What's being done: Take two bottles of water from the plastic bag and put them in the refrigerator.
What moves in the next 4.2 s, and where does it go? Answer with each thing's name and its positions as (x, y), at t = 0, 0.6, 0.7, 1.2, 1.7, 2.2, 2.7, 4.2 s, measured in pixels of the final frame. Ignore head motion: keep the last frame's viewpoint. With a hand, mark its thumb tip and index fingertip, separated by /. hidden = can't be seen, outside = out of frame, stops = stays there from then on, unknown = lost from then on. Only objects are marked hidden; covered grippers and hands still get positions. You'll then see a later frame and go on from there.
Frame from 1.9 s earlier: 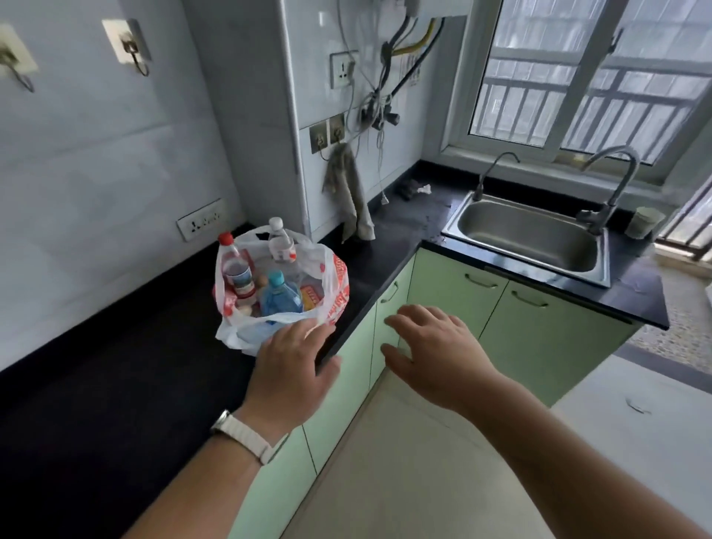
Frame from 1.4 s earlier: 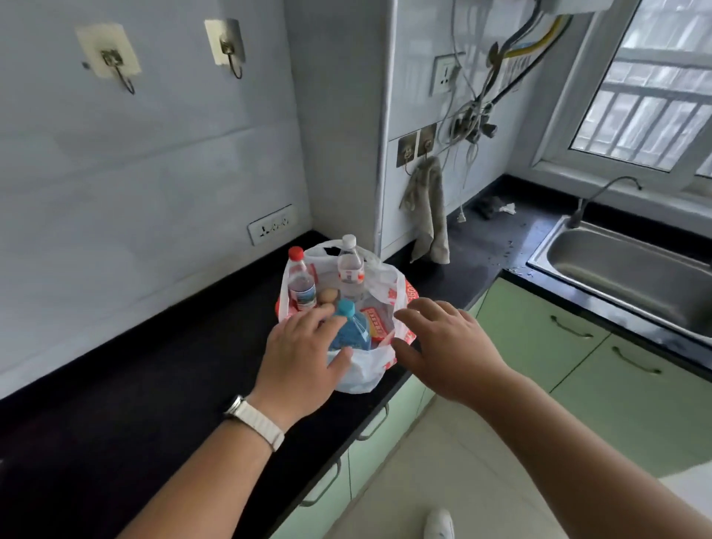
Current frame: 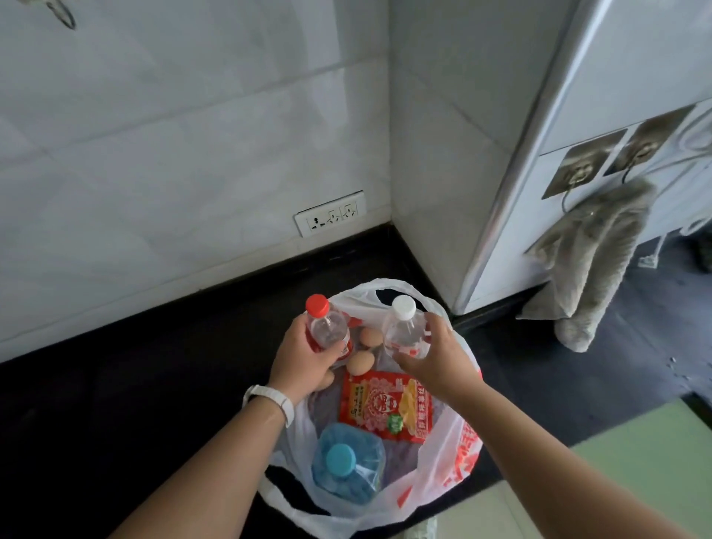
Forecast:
red-capped water bottle: (328, 330) (326, 332) (319, 331) (274, 326) (188, 357) outside outside hidden
white-capped water bottle with red and white label: (405, 330) (402, 332) (402, 332) (378, 319) (304, 308) (203, 429) outside hidden
left hand: (346, 343)/(326, 320) (344, 349)/(327, 323) (337, 347)/(320, 323) (298, 346)/(274, 315) (220, 377)/(182, 343) outside outside unknown
right hand: (393, 355)/(416, 314) (385, 353)/(407, 320) (384, 353)/(407, 323) (351, 344)/(384, 310) (268, 352)/(307, 290) (178, 503)/(187, 410) outside unknown

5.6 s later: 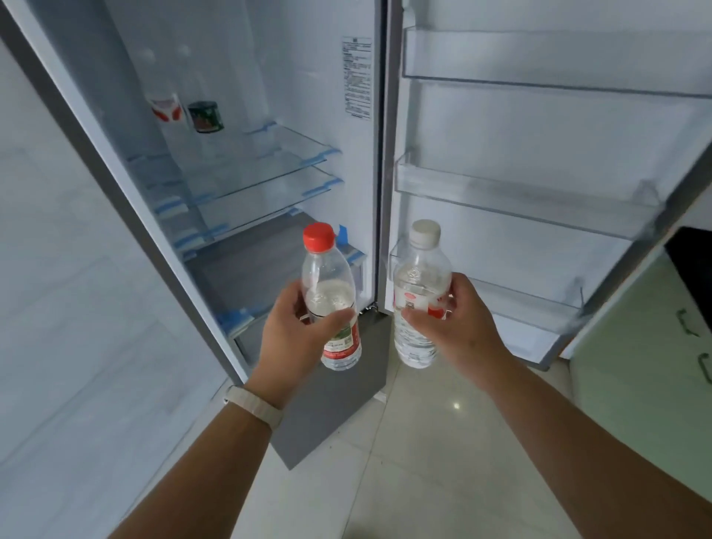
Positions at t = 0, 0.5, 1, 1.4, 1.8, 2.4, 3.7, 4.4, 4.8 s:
red-capped water bottle: (332, 299) (255, 233) (226, 157) (202, 121) (189, 122) (191, 127) (179, 116) stops
white-capped water bottle with red and white label: (421, 296) (336, 226) (290, 141) (261, 104) (240, 107) (233, 114) (215, 108) stops
left hand: (350, 308)/(327, 283) (274, 243)/(255, 223) (242, 164)/(222, 153) (217, 122)/(195, 116) (205, 123)/(182, 118) (204, 130)/(185, 120) (212, 146)/(181, 122) (229, 178)/(213, 161) (253, 221)/(238, 212)
right hand: (402, 310)/(423, 282) (321, 241)/(340, 217) (279, 156)/(292, 134) (251, 118)/(261, 97) (230, 119)/(240, 100) (224, 124)/(233, 106) (217, 144)/(229, 127) (244, 161)/(242, 159) (262, 213)/(258, 217)

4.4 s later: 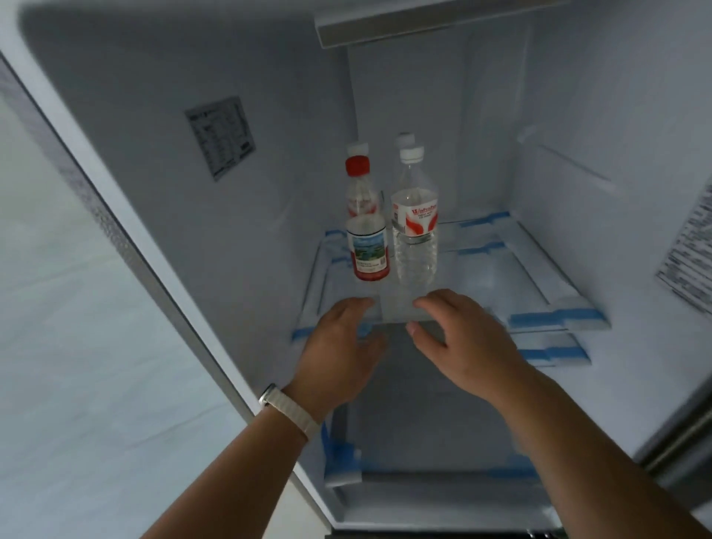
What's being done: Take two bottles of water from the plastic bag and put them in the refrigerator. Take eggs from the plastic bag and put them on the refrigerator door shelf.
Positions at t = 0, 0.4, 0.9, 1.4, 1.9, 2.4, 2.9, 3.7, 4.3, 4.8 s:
left hand: (380, 336)/(374, 301) (379, 428)/(373, 389) outside unknown
right hand: (410, 323)/(415, 305) (396, 427)/(399, 403) outside unknown

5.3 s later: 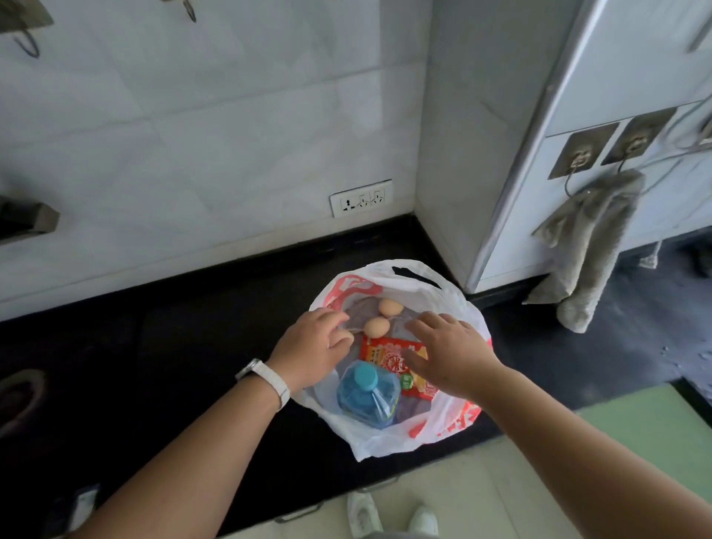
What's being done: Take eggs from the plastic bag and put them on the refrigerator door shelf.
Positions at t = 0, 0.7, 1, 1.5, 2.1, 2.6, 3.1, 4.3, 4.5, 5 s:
brown egg: (344, 337) (340, 333) (343, 338) (345, 342) (338, 328) (330, 296) (310, 297) outside hidden hidden
brown egg: (377, 327) (377, 327) (374, 329) (374, 338) (380, 335) (384, 295) (350, 277) outside outside outside
left hand: (354, 335)/(348, 319) (347, 334)/(341, 337) (348, 342)/(349, 331) (350, 348)/(348, 337) (345, 338)/(343, 312) (347, 301)/(333, 282) (321, 294)/(313, 286) outside unknown
right hand: (398, 348)/(399, 324) (373, 335)/(371, 312) (374, 335)/(366, 314) (375, 338)/(363, 319) (371, 345)/(369, 325) (372, 299)/(371, 289) (345, 275)/(336, 267) outside outside unknown

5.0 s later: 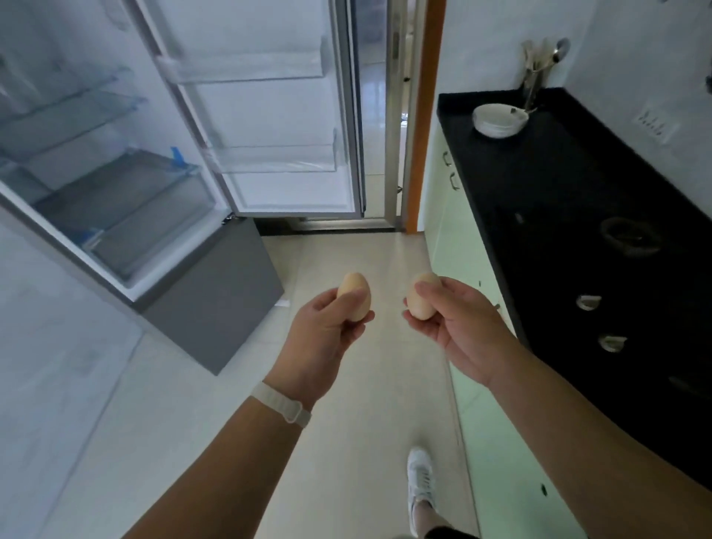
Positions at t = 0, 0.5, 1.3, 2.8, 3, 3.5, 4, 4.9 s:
brown egg: (354, 296) (346, 200) (215, 137) (243, 123) (253, 133) (260, 151) (259, 150) (242, 123)
brown egg: (423, 296) (412, 175) (279, 128) (267, 121) (271, 128) (279, 145) (281, 144) (266, 121)
left hand: (360, 291)/(363, 289) (353, 194)/(353, 197) (216, 133)/(219, 133) (249, 126)/(238, 130) (258, 139)/(252, 139) (258, 158)/(265, 154) (258, 152)/(264, 156) (250, 132)/(261, 133)
right hand: (416, 285)/(411, 286) (405, 169)/(398, 172) (279, 130)/(278, 135) (265, 132)/(268, 135) (272, 142)/(275, 140) (283, 157)/(284, 155) (283, 156)/(286, 150) (269, 139)/(285, 144)

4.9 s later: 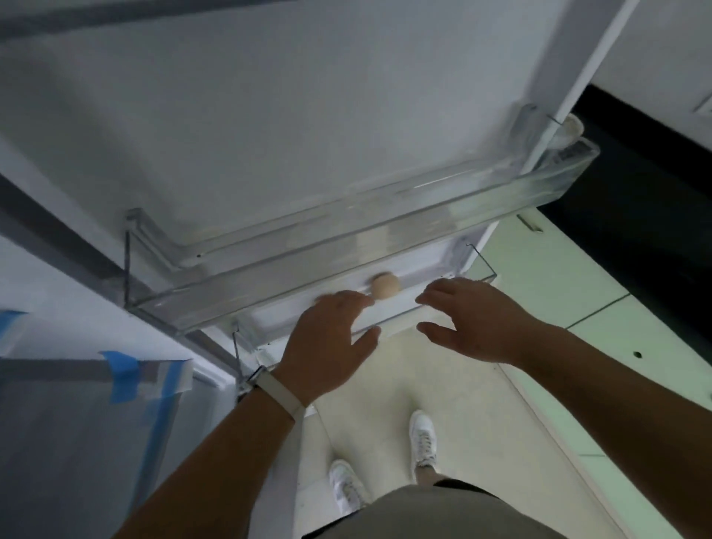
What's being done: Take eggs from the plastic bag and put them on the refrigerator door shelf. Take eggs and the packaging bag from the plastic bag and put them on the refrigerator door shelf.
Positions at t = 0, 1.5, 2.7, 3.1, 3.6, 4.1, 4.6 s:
left hand: (376, 330)/(370, 306) outside unknown
right hand: (421, 328)/(420, 308) outside unknown

